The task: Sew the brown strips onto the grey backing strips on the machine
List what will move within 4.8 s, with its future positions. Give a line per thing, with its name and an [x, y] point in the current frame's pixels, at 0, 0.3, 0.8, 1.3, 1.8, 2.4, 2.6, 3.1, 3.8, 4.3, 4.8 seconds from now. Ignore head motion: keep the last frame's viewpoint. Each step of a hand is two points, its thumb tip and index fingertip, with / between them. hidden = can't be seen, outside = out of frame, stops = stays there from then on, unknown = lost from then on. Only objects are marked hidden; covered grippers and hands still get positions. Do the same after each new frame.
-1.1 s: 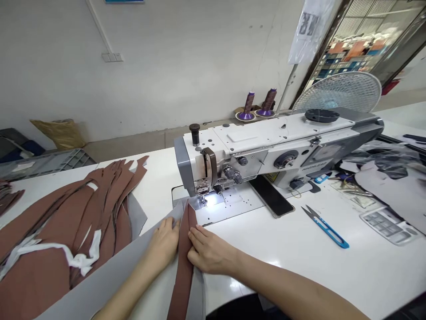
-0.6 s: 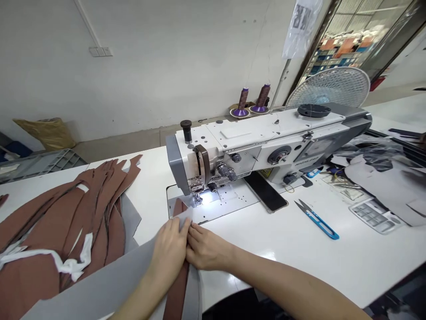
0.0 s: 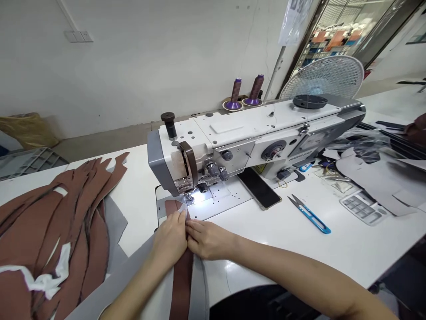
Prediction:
brown fabric strip with grey edge panel: [182, 277] [186, 270] [188, 264] [188, 265] [187, 267] [181, 271] [180, 268] [181, 270] [183, 269] stops
grey backing strip: [126, 274] [136, 259] [140, 253] [142, 255] [141, 254] [151, 248] [152, 244] [159, 237] [175, 208] stops
left hand: [179, 226]/[184, 213] [183, 217]/[188, 212] [184, 215]/[190, 206] [186, 214]/[191, 205] [182, 221]/[189, 209] [187, 217]/[190, 212] [187, 216]/[190, 212] [187, 219]/[190, 214] [188, 221]/[192, 212] [188, 221]/[194, 215] [189, 222]/[194, 217]
right hand: [188, 240]/[191, 240] [192, 232]/[193, 232] [194, 228]/[195, 230] [194, 227]/[195, 229] [195, 230]/[196, 230] [197, 240]/[196, 240] [195, 236]/[194, 232] stops

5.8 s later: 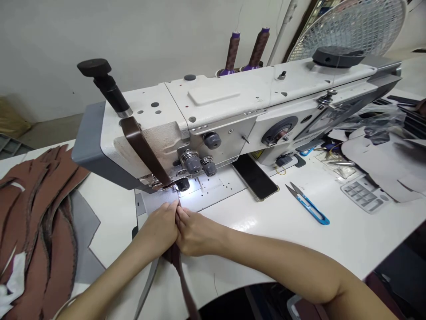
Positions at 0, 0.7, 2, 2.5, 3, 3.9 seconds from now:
brown fabric strip with grey edge panel: [174, 256] [178, 205] [171, 235] [169, 227] [170, 219] hidden
grey backing strip: [158, 200] [162, 197] [173, 204] [173, 201] [176, 199] [175, 193]
left hand: [169, 219]/[179, 205] [170, 217]/[181, 207] [168, 207]/[176, 206] [166, 207]/[175, 208] [167, 205]/[174, 204] [166, 199]/[172, 198]
right hand: [179, 230]/[176, 227] [179, 227]/[178, 225] [178, 224]/[175, 219] [178, 224]/[175, 220] [178, 222]/[176, 220] [174, 219]/[168, 209]

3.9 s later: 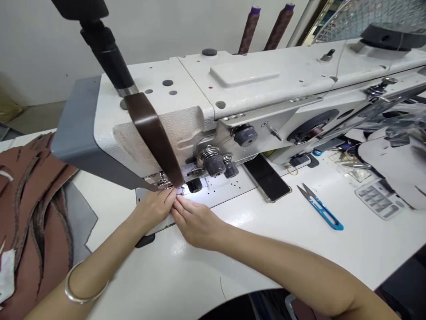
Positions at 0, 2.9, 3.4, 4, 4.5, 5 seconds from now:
white cloth tie: [8, 277] [8, 277] [8, 277] [8, 277] outside [8, 302]

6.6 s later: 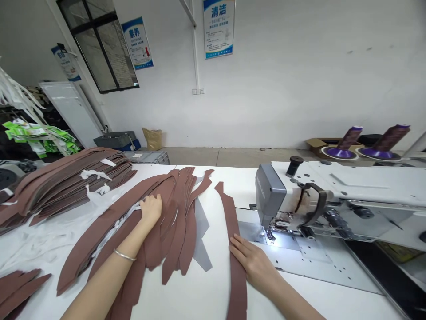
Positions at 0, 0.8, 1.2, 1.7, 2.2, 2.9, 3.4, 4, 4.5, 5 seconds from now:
brown fabric strip: [236, 249] [252, 304] [265, 285] [273, 310] [279, 319] outside outside outside [282, 319] [276, 311]
grey backing strip: hidden [247, 259] [235, 281] [244, 293] [252, 298] [255, 299] outside [261, 309] [264, 302] [261, 296]
left hand: [157, 204]/[158, 197] [236, 273]/[242, 265] [243, 261]/[252, 247] [258, 260]/[263, 238] [262, 263]/[266, 238] [264, 259]/[268, 239] [265, 275]/[269, 261] [265, 263]/[271, 252] [267, 256]/[273, 248] [269, 257]/[275, 251]
right hand: [241, 255]/[228, 247] [252, 307]/[243, 289] outside/[259, 315] [271, 286]/[265, 274] [281, 293]/[274, 282] [280, 291]/[274, 281] [283, 302]/[276, 286] [278, 288]/[273, 273] [281, 283]/[274, 270] [274, 281]/[270, 267]

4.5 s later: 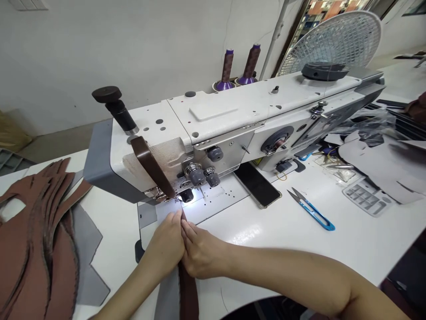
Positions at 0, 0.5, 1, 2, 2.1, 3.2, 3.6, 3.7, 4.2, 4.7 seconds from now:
brown fabric strip: [187, 284] [183, 281] [177, 282] [181, 217] [181, 217] [181, 220] hidden hidden hidden hidden
grey backing strip: [169, 286] [168, 280] [166, 210] [167, 207] [167, 207] [175, 207] stops
left hand: [172, 230]/[182, 212] [174, 228]/[184, 213] [176, 227]/[184, 220] [172, 220]/[181, 215] [173, 219]/[181, 216] [174, 221]/[180, 221] [171, 217]/[179, 209] [173, 214]/[178, 207] [170, 209]/[174, 213] [165, 207]/[170, 210]
right hand: [185, 249]/[179, 240] [181, 249]/[177, 238] [181, 253]/[177, 242] [172, 252]/[169, 241] [171, 251]/[170, 240] [179, 246]/[175, 236] [179, 234]/[174, 224] [180, 232]/[175, 223] [182, 225]/[174, 217] [183, 226]/[175, 216]

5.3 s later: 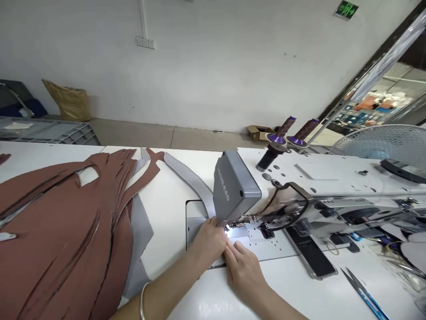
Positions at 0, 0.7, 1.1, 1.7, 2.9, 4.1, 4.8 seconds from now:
brown fabric strip: [154, 160] [152, 161] [174, 165] [186, 168] hidden hidden hidden
grey backing strip: [196, 183] [193, 190] [201, 201] [211, 243] [222, 242] [223, 239] [223, 236]
left hand: [220, 235]/[224, 238] [219, 240]/[220, 241] [210, 258]/[216, 265] [206, 229]/[210, 232] [219, 249]/[217, 243] [221, 248]/[222, 241] [222, 245]/[223, 240]
right hand: [232, 254]/[219, 242] [231, 254]/[220, 244] [226, 255]/[219, 246] [225, 268]/[222, 266] [233, 281]/[225, 266] [237, 269]/[229, 261] [239, 265]/[229, 256]

